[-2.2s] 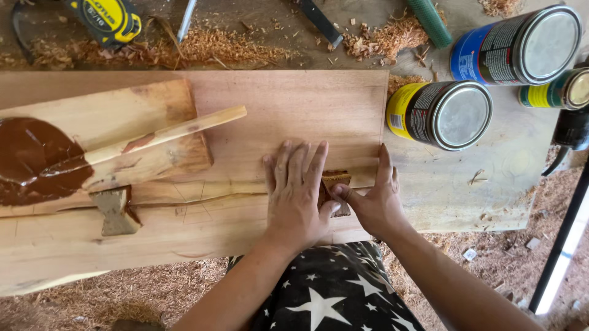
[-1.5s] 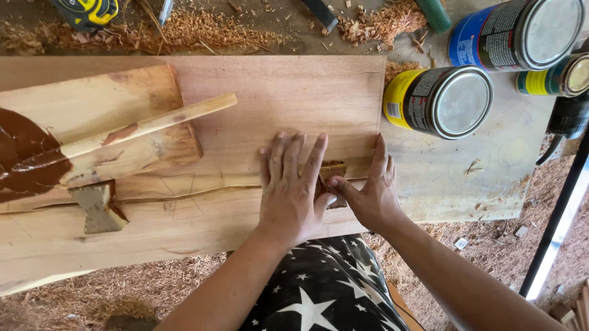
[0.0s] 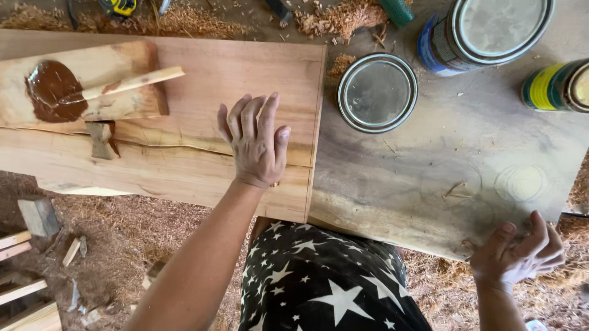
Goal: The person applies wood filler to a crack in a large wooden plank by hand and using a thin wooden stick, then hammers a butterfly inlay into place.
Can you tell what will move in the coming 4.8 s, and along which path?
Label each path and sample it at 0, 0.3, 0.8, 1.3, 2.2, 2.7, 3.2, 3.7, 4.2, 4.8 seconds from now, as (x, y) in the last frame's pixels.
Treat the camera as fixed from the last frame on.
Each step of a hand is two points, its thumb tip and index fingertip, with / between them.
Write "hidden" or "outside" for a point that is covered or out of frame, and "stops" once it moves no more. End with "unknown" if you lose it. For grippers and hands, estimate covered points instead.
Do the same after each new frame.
large cracked wooden plank: (120, 133) (120, 133) (120, 133) (120, 133) (120, 133) (120, 133) (120, 133) (120, 133) (142, 121) (148, 103)
green-handled claw hammer: (396, 9) (396, 9) (396, 9) (396, 9) outside outside (504, 215) (460, 179) (532, 79) (532, 79)
left hand: (286, 127)/(275, 96) (285, 136)/(277, 107) (293, 128)/(276, 90) (293, 132)/(274, 96) (264, 219)/(249, 216) (291, 213)/(289, 209) (294, 202)/(291, 200) (295, 197)/(298, 189) (300, 190)/(301, 182) (295, 195)/(299, 189)
right hand: (511, 230)/(526, 221) (500, 228)/(523, 218) (506, 230)/(525, 220) (505, 237)/(528, 230) outside outside (488, 222)/(507, 218) (434, 183)/(441, 166) (301, 35)/outside (341, 36)/(352, 32)

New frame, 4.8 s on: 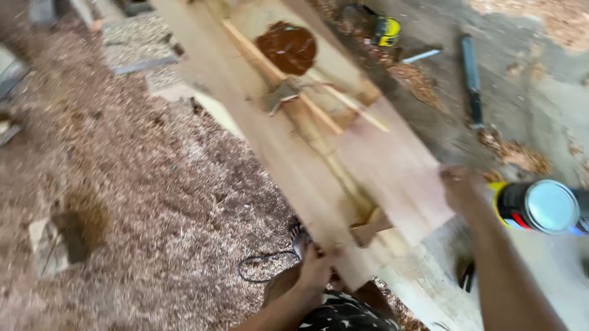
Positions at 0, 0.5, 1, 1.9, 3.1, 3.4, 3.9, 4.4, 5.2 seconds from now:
large cracked wooden plank: (299, 106) (309, 113) (289, 125) (332, 173) (334, 178) stops
green-handled claw hammer: (467, 278) (467, 278) (467, 278) (490, 308) (411, 252) (496, 272) (429, 254) (420, 256) (486, 262)
left hand: (338, 247)/(331, 244) (291, 241)/(278, 246) (310, 245)/(280, 259) (347, 257)/(329, 252) (351, 253)/(330, 243) (351, 254)/(330, 242) (351, 253)/(321, 240) (369, 244)/(309, 250) (360, 245)/(299, 259)
right hand: (443, 170)/(443, 171) (427, 215)/(422, 191) (463, 258)/(466, 237) (476, 306)/(486, 309) (408, 261)/(414, 254) (495, 285)/(476, 267) (428, 260)/(430, 262) (426, 264)/(427, 265) (507, 296)/(476, 277)

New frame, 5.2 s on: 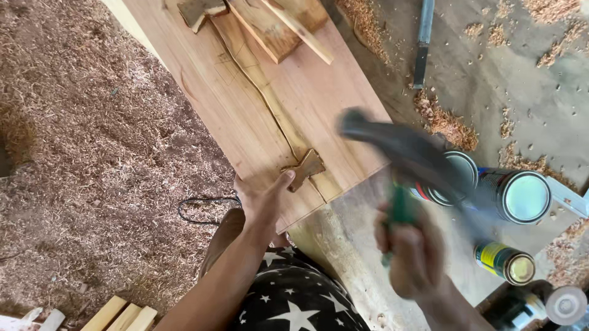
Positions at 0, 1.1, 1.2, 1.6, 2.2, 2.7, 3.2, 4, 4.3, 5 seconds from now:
green-handled claw hammer: (401, 198) (388, 201) (468, 256) (352, 190) (357, 198) (361, 199) (357, 205) (462, 223) (351, 200) (343, 154)
left hand: (294, 174)/(233, 181) (295, 180)/(239, 185) (293, 179)/(239, 186) (292, 175)/(239, 177) (267, 162)/(249, 167) (299, 176)/(245, 172) (294, 174)/(246, 175) (290, 174)/(231, 180) (293, 173)/(233, 175) (231, 95)/(219, 102)
right hand: (409, 231)/(388, 212) (388, 224)/(376, 214) (431, 260)/(406, 232) (359, 208)/(358, 211) (365, 217)/(367, 217) (367, 217)/(369, 216) (360, 221)/(366, 221) (444, 248)/(420, 220) (356, 216)/(366, 217) (348, 178)/(342, 188)

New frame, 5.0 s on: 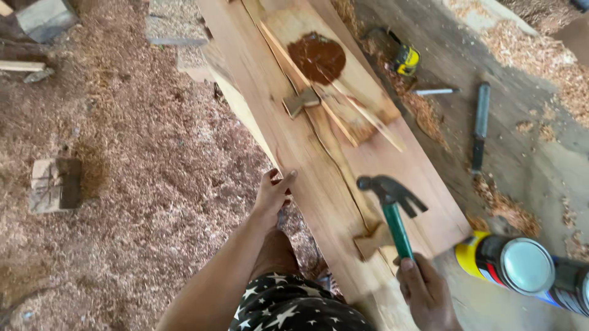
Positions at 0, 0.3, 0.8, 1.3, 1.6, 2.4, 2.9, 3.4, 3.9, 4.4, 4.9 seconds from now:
green-handled claw hammer: (399, 234) (416, 143) (344, 117) (339, 129) (369, 158) (315, 150) (327, 146) (320, 155) (378, 184) (404, 206) (358, 141)
left hand: (295, 171)/(277, 172) (291, 160)/(271, 161) (282, 159)/(267, 156) (283, 165)/(270, 160) (283, 164)/(270, 156) (284, 160)/(272, 152) (285, 165)/(272, 156) (281, 165)/(270, 157) (253, 118)/(254, 134) (269, 106)/(255, 124) (277, 123)/(269, 131)
right hand: (406, 259)/(397, 266) (379, 178)/(363, 170) (337, 146)/(329, 152) (341, 149)/(333, 164) (322, 163)/(322, 161) (321, 167)/(325, 178) (329, 162)/(331, 180) (327, 174)/(332, 180) (375, 201)/(362, 210) (394, 226)/(383, 232) (356, 157)/(347, 172)

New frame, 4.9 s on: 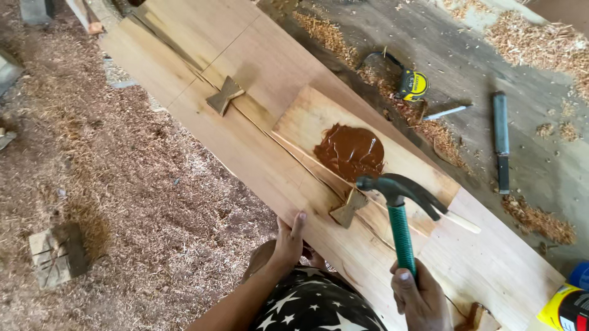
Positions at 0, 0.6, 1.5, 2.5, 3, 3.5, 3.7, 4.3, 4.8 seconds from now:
large cracked wooden plank: (336, 184) (329, 172) stops
green-handled claw hammer: (401, 237) (251, 112) (250, 91) (239, 98) (249, 103) (313, 203) (394, 265) outside outside
left hand: (303, 214)/(291, 211) (197, 119)/(162, 99) (218, 93)/(198, 52) (216, 94)/(195, 51) (220, 102)/(203, 61) (253, 109)/(248, 68) (287, 140)/(293, 101) (268, 180)/(253, 162) (246, 178)/(232, 165)
right hand: (407, 267)/(395, 271) (280, 153)/(279, 160) (261, 129)/(268, 142) (254, 132)/(264, 150) (261, 143)/(267, 163) (295, 231)/(293, 240) (357, 283)/(352, 285) outside (542, 165)/(552, 157)

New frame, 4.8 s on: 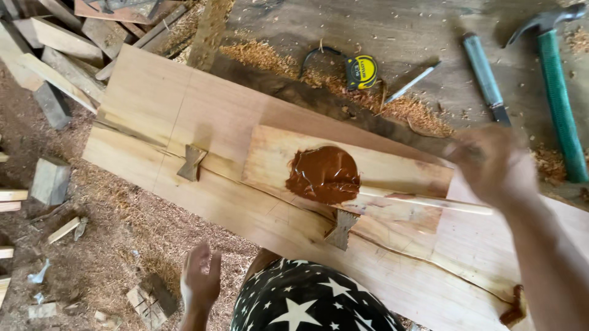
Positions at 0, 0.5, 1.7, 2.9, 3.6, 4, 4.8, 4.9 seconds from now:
small wooden board with brown filler: (345, 179) (324, 192) (342, 173) (319, 177) stops
thin wooden stick: (419, 200) (390, 217) (337, 225) (346, 217) (253, 216) (257, 219) (255, 209) (257, 210)
left hand: (218, 252)/(205, 243) (240, 209)/(255, 139) (246, 179)/(253, 111) (138, 162)/(125, 148) stops
right hand: (450, 149)/(458, 137) (362, 222)/(370, 213) (313, 242)/(322, 230) (320, 228)/(324, 220) (214, 216)/(217, 209) (216, 221)/(216, 213) (213, 210)/(208, 204) (215, 210)/(210, 203)

